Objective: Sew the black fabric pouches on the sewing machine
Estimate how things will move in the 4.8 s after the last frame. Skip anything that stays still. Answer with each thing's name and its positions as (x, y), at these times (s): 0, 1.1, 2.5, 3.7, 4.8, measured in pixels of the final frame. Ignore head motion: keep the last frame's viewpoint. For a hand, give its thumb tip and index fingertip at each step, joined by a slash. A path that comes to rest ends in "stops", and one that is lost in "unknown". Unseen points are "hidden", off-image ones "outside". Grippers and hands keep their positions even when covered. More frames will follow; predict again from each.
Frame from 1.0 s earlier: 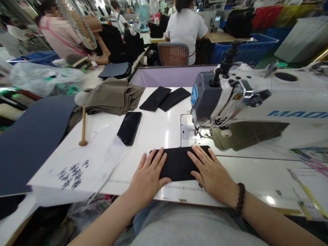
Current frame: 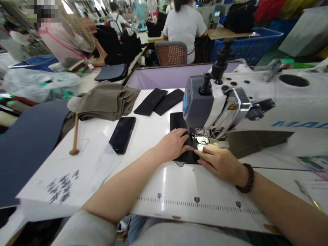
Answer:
black fabric pouch: (183, 137) (183, 134) (180, 125) (167, 130) (168, 141)
left hand: (193, 149)/(189, 137) (192, 148)/(190, 133) (190, 149)/(190, 149) (190, 153)/(187, 149) (188, 156)/(191, 153)
right hand: (200, 160)/(195, 154) (200, 156)/(195, 149) (198, 156)/(195, 149) (199, 155)/(196, 147) (197, 161)/(196, 153)

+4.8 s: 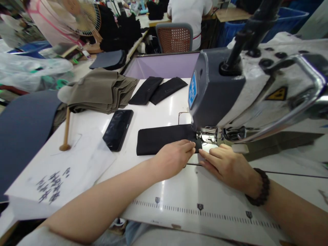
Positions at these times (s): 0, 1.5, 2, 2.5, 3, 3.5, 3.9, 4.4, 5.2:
black fabric pouch: (168, 139) (165, 121) (181, 161) (185, 141) (184, 132) (186, 129) (186, 129) (184, 128) (181, 116)
left hand: (191, 157)/(194, 153) (150, 136)/(160, 116) (169, 164)/(174, 153) (194, 166)/(194, 149) (194, 151)/(195, 137) (193, 148)/(195, 136) (194, 147)/(195, 136) (195, 157)/(194, 156) (193, 143)/(194, 140)

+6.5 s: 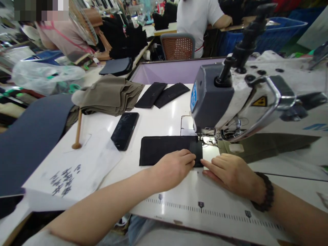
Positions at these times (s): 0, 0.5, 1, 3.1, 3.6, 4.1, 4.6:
black fabric pouch: (170, 148) (171, 144) (171, 132) (167, 103) stops
black fabric pouch piece with small label: (266, 146) (266, 146) (266, 146) (267, 148) (262, 146) (289, 193) (204, 206)
left hand: (193, 169)/(193, 166) (192, 164)/(196, 158) (192, 147)/(195, 145) unknown
right hand: (206, 171)/(203, 164) (205, 167)/(203, 159) (204, 159)/(202, 150) (245, 156)/(245, 155) (251, 153)/(247, 155) (295, 239)/outside outside/(245, 221)

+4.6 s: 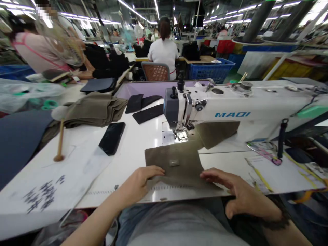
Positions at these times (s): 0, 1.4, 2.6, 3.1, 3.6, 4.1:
black fabric pouch piece with small label: (174, 166) (165, 161) (167, 161) (164, 160) (167, 161) (164, 159)
left hand: (156, 179)/(167, 177) (144, 166)/(147, 161) (144, 164)/(146, 159) (144, 165)/(147, 158) (144, 164)/(147, 157) (144, 160)/(147, 158)
right hand: (222, 219)/(201, 176) (185, 166)/(183, 160) (187, 170)/(186, 163) unknown

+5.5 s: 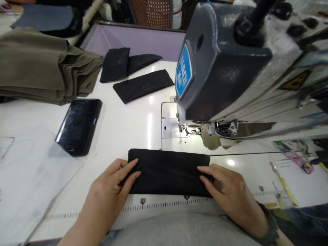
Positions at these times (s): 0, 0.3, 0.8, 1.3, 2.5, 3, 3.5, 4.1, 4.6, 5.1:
black fabric pouch piece with small label: (168, 172) (168, 172) (169, 172) (169, 172) (170, 171) (170, 173) (167, 163) (172, 127) (172, 123) (171, 122)
left hand: (138, 172)/(140, 161) (138, 173)/(140, 162) (138, 172)/(140, 161) (138, 172)/(140, 161) (171, 175)/(166, 162) (166, 178)/(159, 152) (155, 169)/(152, 150) (180, 143)/(180, 126) (180, 139)/(180, 125) (180, 137)/(180, 124)
right hand: (205, 175)/(197, 171) (207, 179)/(197, 173) (206, 176)/(198, 169) (205, 173)/(198, 168) (177, 184)/(175, 167) (178, 195)/(177, 167) (186, 188)/(184, 162) (195, 154)/(188, 146) (193, 151)/(186, 143) (192, 150)/(186, 141)

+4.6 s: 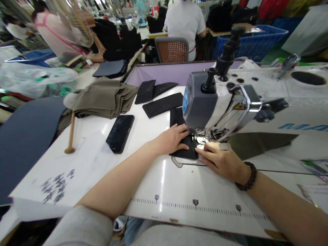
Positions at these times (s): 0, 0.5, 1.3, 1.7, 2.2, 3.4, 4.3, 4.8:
black fabric pouch piece with small label: (183, 133) (183, 132) (181, 130) (180, 124) (178, 120) (166, 151) (166, 136) (165, 130)
left hand: (190, 147)/(191, 135) (190, 145)/(191, 134) (191, 157)/(191, 156) (190, 150)/(192, 148) (189, 144)/(189, 143) (188, 171)/(193, 165) (186, 151)/(191, 147) (185, 143)/(190, 141)
right hand: (201, 158)/(196, 151) (200, 157)/(196, 150) (201, 163)/(196, 156) (200, 156)/(196, 149) (199, 155)/(195, 147) (201, 171)/(201, 170) (199, 158)/(196, 151) (199, 159)/(196, 151)

